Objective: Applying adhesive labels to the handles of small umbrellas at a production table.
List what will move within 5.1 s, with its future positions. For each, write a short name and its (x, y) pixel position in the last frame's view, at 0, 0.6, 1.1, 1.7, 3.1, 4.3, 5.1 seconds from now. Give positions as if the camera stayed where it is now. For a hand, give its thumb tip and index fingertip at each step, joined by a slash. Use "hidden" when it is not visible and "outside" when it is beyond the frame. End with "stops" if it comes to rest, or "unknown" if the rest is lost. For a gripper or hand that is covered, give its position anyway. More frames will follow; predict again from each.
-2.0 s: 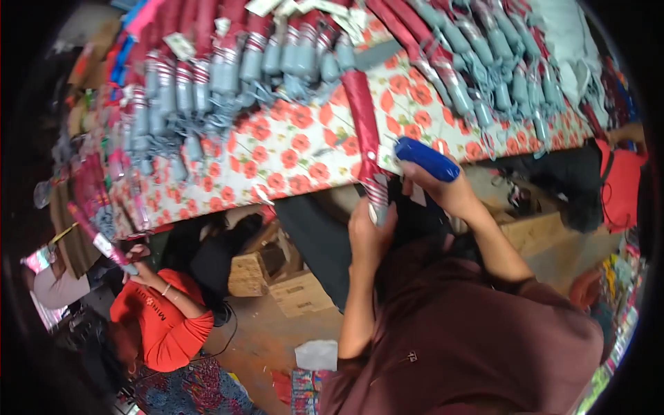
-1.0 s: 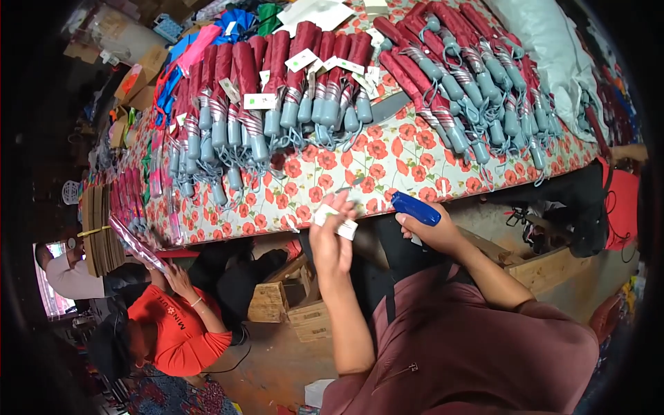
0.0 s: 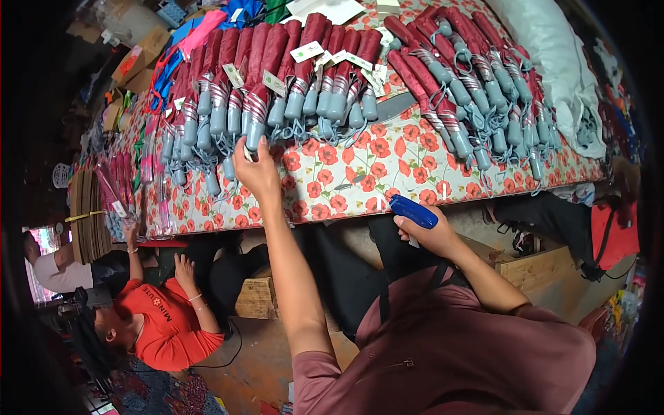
blue tagging gun: (414, 213) (411, 213) (414, 231) (418, 222) (495, 190) (445, 201) (434, 204)
stack of white paper tags: hidden (309, 204) (348, 238) (358, 248) hidden (372, 226) (387, 217)
maroon folded umbrella with grey handle: (424, 99) (424, 99) hidden hidden (421, 102) (393, 196) (391, 194)
left hand: (260, 140)/(247, 140) (307, 198)/(305, 187) (360, 232)/(349, 225) (370, 246)/(359, 228) (452, 137)/(441, 141) (390, 214)/(381, 218) (397, 209)/(395, 209)
right hand: (399, 221)/(401, 228) (395, 224)/(396, 225) (394, 250)/(389, 237) (397, 246)/(390, 224) (486, 187)/(478, 183) (434, 209)/(429, 209) (427, 208)/(418, 210)

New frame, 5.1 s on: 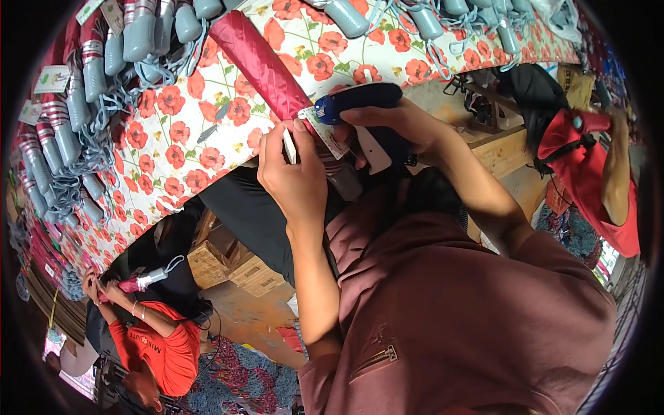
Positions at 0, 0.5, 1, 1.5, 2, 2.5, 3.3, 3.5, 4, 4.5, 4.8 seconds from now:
blue tagging gun: (360, 106) (342, 121) (379, 103) (377, 100) (362, 111) (343, 118) (333, 197) (325, 206) (314, 168) (339, 129) (337, 123)
stack of white paper tags: (289, 146) (286, 153) (279, 151) (249, 164) (218, 179) (188, 195) (237, 226) (246, 232) (242, 233) (216, 184) (204, 160)
maroon folded umbrella with grey handle: (288, 104) (287, 107) (286, 106) (287, 88) (163, 68) (46, 117) (46, 117) (46, 117) (46, 117) (46, 117) (41, 100)
left hand: (302, 129)/(298, 128) (296, 135)/(291, 127) (290, 133)/(282, 128) (337, 154)/(310, 146) (213, 164)/(185, 156) (174, 183)/(169, 162) (239, 216)/(231, 212) (252, 224)/(244, 219) (252, 213)/(250, 202) (93, 183)/(112, 165) (73, 167)/(89, 148)
right hand: (348, 118)/(335, 120) (327, 112)/(333, 142) (353, 91)/(349, 131) (357, 95)/(345, 117) (341, 108)/(335, 128) (324, 130)/(322, 142) (313, 230)/(304, 218) (305, 238)/(304, 231) (297, 204)/(278, 187) (317, 159)/(297, 136) (315, 155)/(298, 131)

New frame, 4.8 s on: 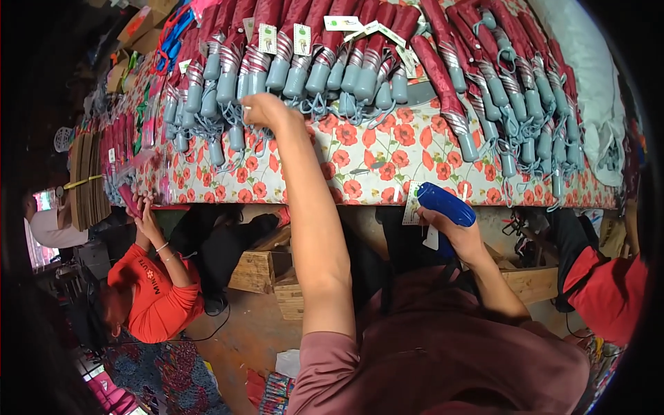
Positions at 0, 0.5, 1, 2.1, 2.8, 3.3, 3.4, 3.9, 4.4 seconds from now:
blue tagging gun: (446, 205) (475, 185) (517, 197) (462, 193) (452, 201) (441, 199) (441, 198) (477, 186) (463, 196)
stack of white paper tags: (356, 185) (351, 160) hidden (371, 229) (403, 204) (398, 206) (396, 206) (391, 204) (355, 189)
maroon folded umbrella with grey handle: (261, 44) (249, 55) stops
maroon folded umbrella with grey handle: (447, 98) (447, 98) (446, 100) (413, 184) (411, 178) (406, 180) (404, 180) (403, 185) (401, 173)
left hand: (248, 112)/(258, 112) (357, 150)/(358, 142) (472, 144)/(448, 127) (391, 220)/(384, 219) (413, 200)/(409, 194) (406, 202)/(407, 194) (405, 203)/(405, 196) (401, 200)/(398, 194) (413, 232)/(400, 226)
right hand: (427, 218)/(422, 201) (458, 192)/(454, 183) (509, 189)/(504, 183) (448, 196)/(443, 185) (444, 205)/(433, 204) (435, 192)/(426, 210) (436, 189)/(426, 212) (472, 170)/(458, 200) (455, 187)/(443, 197)

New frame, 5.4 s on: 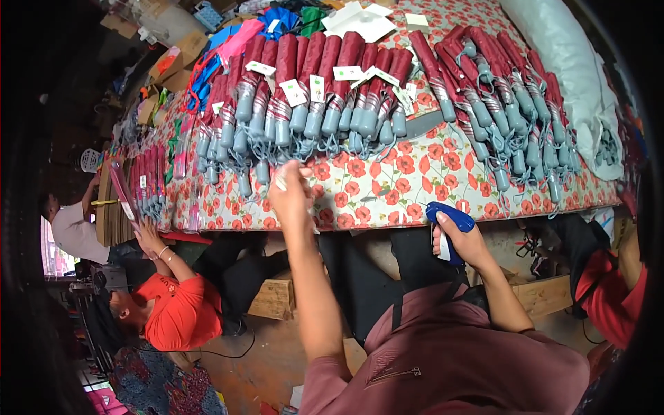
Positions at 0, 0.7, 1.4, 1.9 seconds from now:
blue tagging gun: (449, 220) (442, 251) (443, 250) (436, 255)
stack of white paper tags: (281, 181) (363, 250) (377, 255) (376, 253)
left hand: (292, 169)/(297, 166) (380, 246)/(373, 236) (389, 253)/(378, 245) (389, 252)/(382, 245)
right hand: (439, 217)/(436, 233) (426, 259)/(421, 254) (425, 266)/(416, 248) (418, 271)/(408, 242)

